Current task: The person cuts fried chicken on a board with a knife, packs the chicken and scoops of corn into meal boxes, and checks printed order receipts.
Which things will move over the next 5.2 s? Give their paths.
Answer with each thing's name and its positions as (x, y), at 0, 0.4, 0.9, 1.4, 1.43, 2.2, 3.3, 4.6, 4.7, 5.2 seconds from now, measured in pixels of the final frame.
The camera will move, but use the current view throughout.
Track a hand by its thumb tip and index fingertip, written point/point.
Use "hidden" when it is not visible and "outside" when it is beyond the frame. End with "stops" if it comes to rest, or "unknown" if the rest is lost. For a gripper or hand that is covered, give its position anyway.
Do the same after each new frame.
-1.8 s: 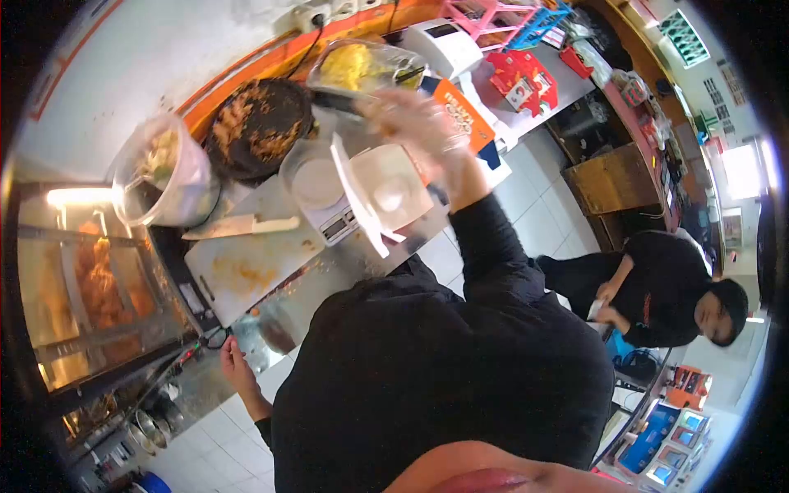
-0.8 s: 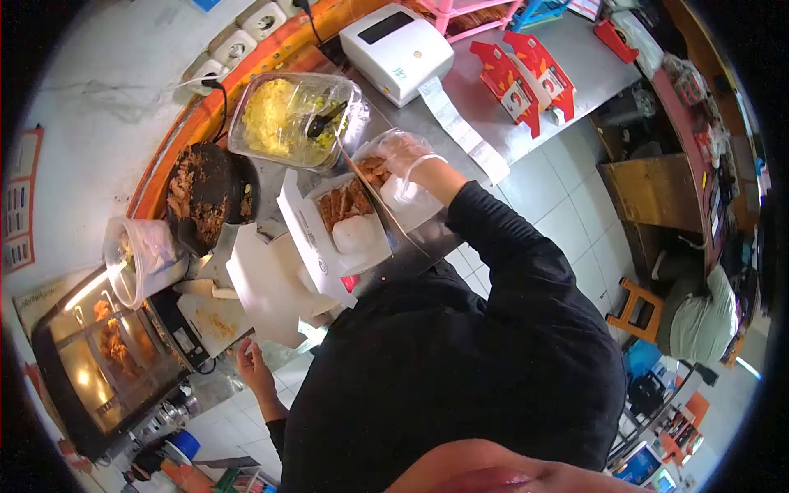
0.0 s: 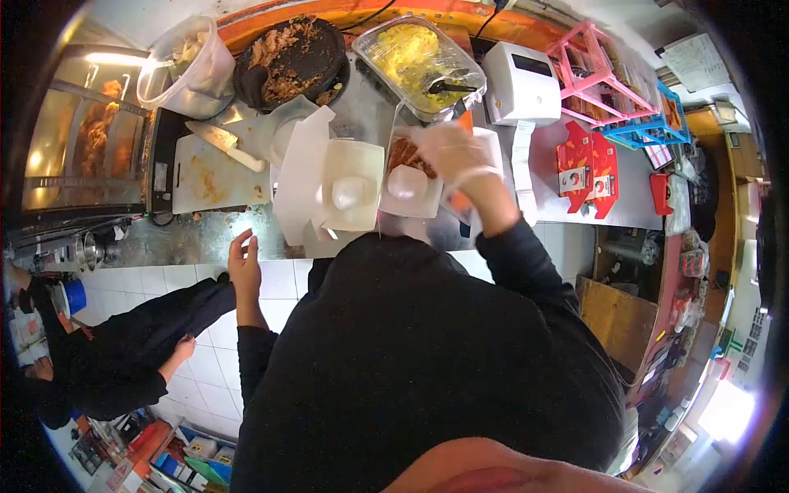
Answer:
white-handled kitchen knife: (227, 145) (227, 145) (227, 145) (227, 145) (227, 145) (227, 145) (227, 145) (213, 159) stops
fried chicken piece: (404, 153) (410, 151) (417, 149) (414, 152) (413, 152) (289, 93) (199, 190) (212, 178) (210, 179) (209, 184)
left hand: (254, 238)/(250, 231) (267, 238)/(265, 230) (261, 245)/(260, 235) (261, 246)/(261, 237) (261, 246)/(261, 237) (213, 246)/(213, 239) (170, 237)/(173, 233) (204, 173)/(207, 171) stops
right hand: (425, 143)/(424, 138) (414, 156)/(411, 150) (427, 142)/(420, 133) (420, 155)/(427, 147) (416, 155)/(424, 149) (264, 104)/(271, 96) (206, 178)/(203, 165) (214, 179)/(233, 177) (212, 179)/(230, 178) (214, 183)/(229, 184)

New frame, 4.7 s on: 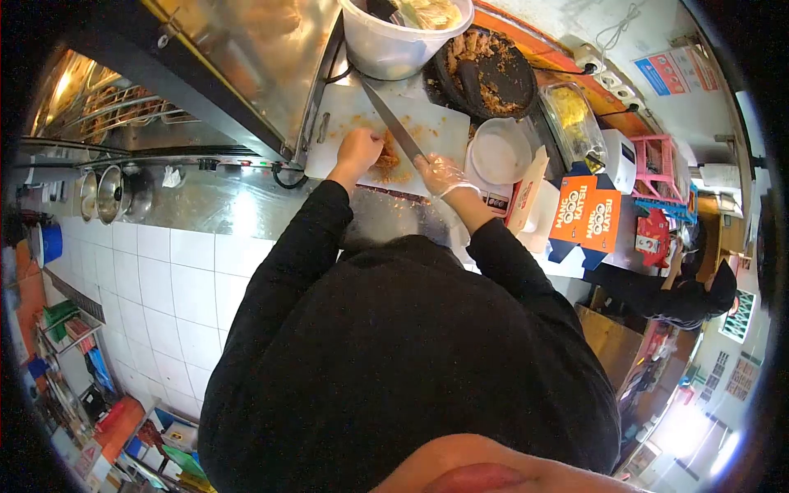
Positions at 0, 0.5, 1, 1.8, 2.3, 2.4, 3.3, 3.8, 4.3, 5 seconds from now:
white-handled kitchen knife: (402, 134) (384, 136) (401, 128) (407, 103) stops
black serving scoop: (598, 165) (598, 165) (598, 165) (598, 165) (598, 165) (597, 164) (588, 153) (578, 143) (577, 129) (566, 123)
fried chicken piece: (386, 153) (384, 158) (384, 153) (393, 148) (605, 198) (576, 200) (560, 200) stops
left hand: (379, 142)/(377, 141) (377, 143)/(376, 142) (364, 151)/(359, 142) (304, 214)/(302, 204) (417, 170)/(411, 159) (478, 181)/(471, 168) (615, 163)/(613, 152) (591, 134)/(589, 116) (586, 138)/(585, 114) (585, 137)/(584, 112)
right hand: (420, 159)/(428, 164) (401, 162)/(410, 168) (407, 136)/(416, 139) (392, 153)/(393, 144) (608, 202)/(608, 197) (586, 204)/(588, 195) (595, 167)/(593, 157) (590, 160)/(583, 150) (579, 144)/(582, 123) (569, 129)/(574, 113)

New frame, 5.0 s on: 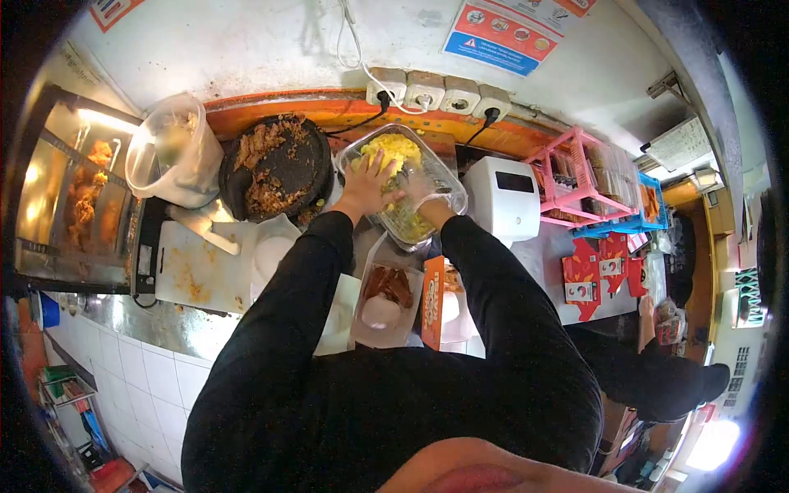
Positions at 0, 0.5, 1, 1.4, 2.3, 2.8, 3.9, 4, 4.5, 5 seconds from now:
black serving scoop: (399, 180) (399, 213) (416, 213) (414, 206) (447, 217) (457, 326) (415, 184) (414, 170) (392, 188) (402, 202)
left hand: (401, 193)/(395, 159) (398, 188)/(394, 159) (375, 171)/(357, 138) (233, 347)/(243, 266) unknown
right hand: (405, 186)/(411, 162) (423, 224)/(410, 218) (410, 230)/(411, 206) (411, 222)/(425, 207) (440, 213)/(456, 230) (454, 334)/(456, 309) (415, 199)/(418, 185) (410, 199)/(418, 183) (391, 196)/(390, 179) (410, 204)/(398, 186)

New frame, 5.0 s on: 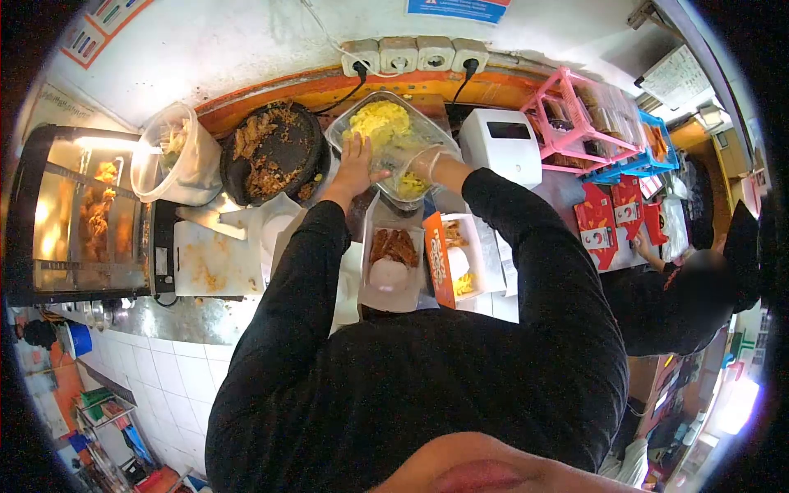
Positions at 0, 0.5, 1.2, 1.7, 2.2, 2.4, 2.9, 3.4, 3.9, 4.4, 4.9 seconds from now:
black serving scoop: (392, 163) (415, 177) (404, 185) (413, 167) (425, 207) (401, 277) (401, 300) (406, 277) (416, 169) (388, 167) (409, 183)
left hand: (389, 174)/(367, 137) (388, 174)/(367, 136) (386, 172)/(369, 139) (389, 174)/(371, 137) (349, 118)/(338, 94) (247, 177)/(278, 124) (166, 307)/(201, 255) (157, 305)/(186, 256) (208, 348)/(218, 293) (210, 369)/(214, 310) (214, 367)/(219, 307)
right hand: (402, 164)/(387, 148) (426, 179)/(420, 168) (401, 196)/(410, 187) (419, 175)/(439, 171) (450, 174)/(428, 219) (403, 270)/(398, 292) (409, 318)/(412, 290) (416, 294)/(412, 263) (421, 172)/(422, 156) (400, 170)/(400, 152) (417, 172)/(422, 176)

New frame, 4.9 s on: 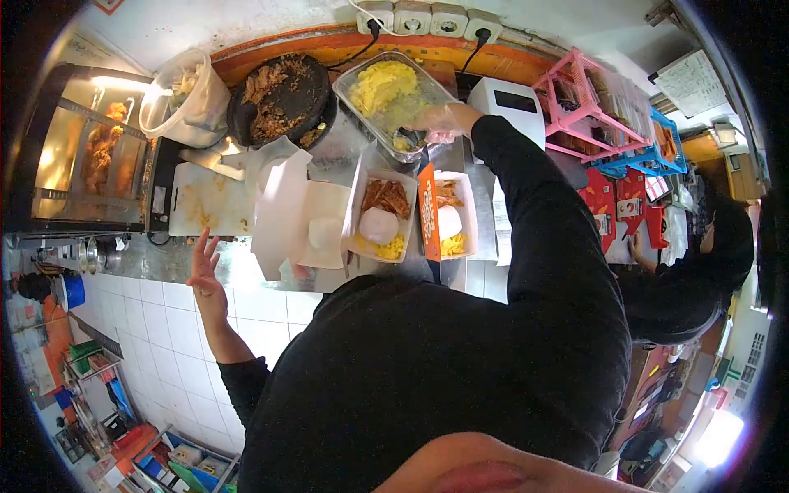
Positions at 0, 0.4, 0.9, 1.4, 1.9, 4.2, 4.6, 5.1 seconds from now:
black serving scoop: (409, 138) (445, 115) (401, 235) (429, 179) (445, 131) (417, 127) stops
printed order receipt: hidden hidden hidden hidden hidden (52, 200) (382, 238) (358, 215)
left hand: (187, 284)/(205, 231) (170, 277)/(193, 226) (130, 259)/(159, 215) (106, 256)/(133, 212) (111, 266)/(135, 240) (62, 236)/(63, 225) (367, 267)/(356, 240) (361, 271)/(338, 210)
right hand: (419, 128)/(423, 133) (459, 109)/(470, 136) (390, 254)/(399, 243) (408, 226)/(430, 216) (466, 150)/(471, 147) (430, 281)/(443, 246) (395, 243)/(397, 232) (375, 189)/(373, 177)

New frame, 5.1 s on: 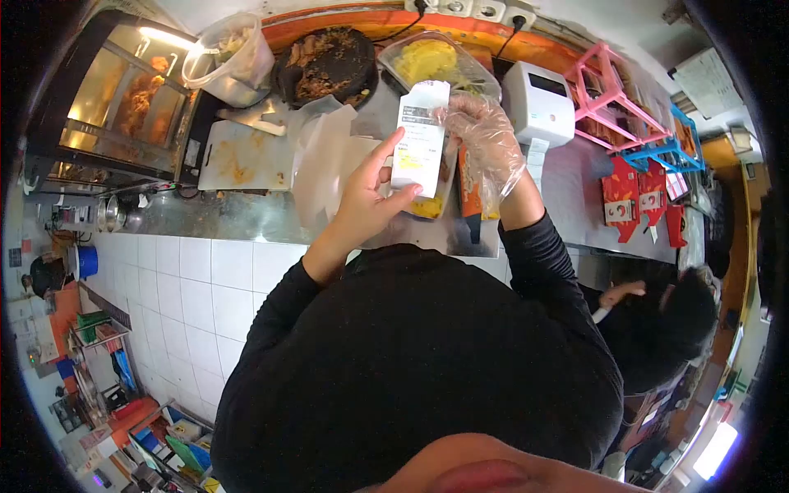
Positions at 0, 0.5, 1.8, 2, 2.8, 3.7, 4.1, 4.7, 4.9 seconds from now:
orange katsu meal box: (477, 187) (477, 187) (477, 187) (477, 187) (477, 187) (485, 185) (503, 198) (604, 206) (641, 207)
orange katsu meal box: (428, 205) (428, 205) (428, 205) (428, 205) (428, 205) (433, 177) (462, 195) (583, 195) (598, 199)
printed order receipt: (420, 138) (227, 113) (174, 113) (206, 118) (342, 152) (421, 149) (441, 149) (567, 167) (579, 167)
small clear bag of vegetables: hidden hidden (301, 27) (388, 118) (512, 164) hidden hidden hidden hidden
left hand: (418, 192)/(403, 131) (241, 153)/(223, 116) (182, 138)/(172, 119) (210, 144)/(202, 122) (348, 188)/(325, 155) (420, 140)/(428, 143) (444, 166)/(455, 166) (572, 181)/(572, 181) (577, 162)/(576, 164)
right hand: (438, 115)/(434, 109) (232, 74)/(242, 82) (300, 9)/(299, 22) (388, 94)/(391, 102) (523, 168)/(523, 158) (504, 193)/(508, 186) (514, 209)/(518, 196) (608, 220)/(608, 210) (652, 189)/(646, 176)

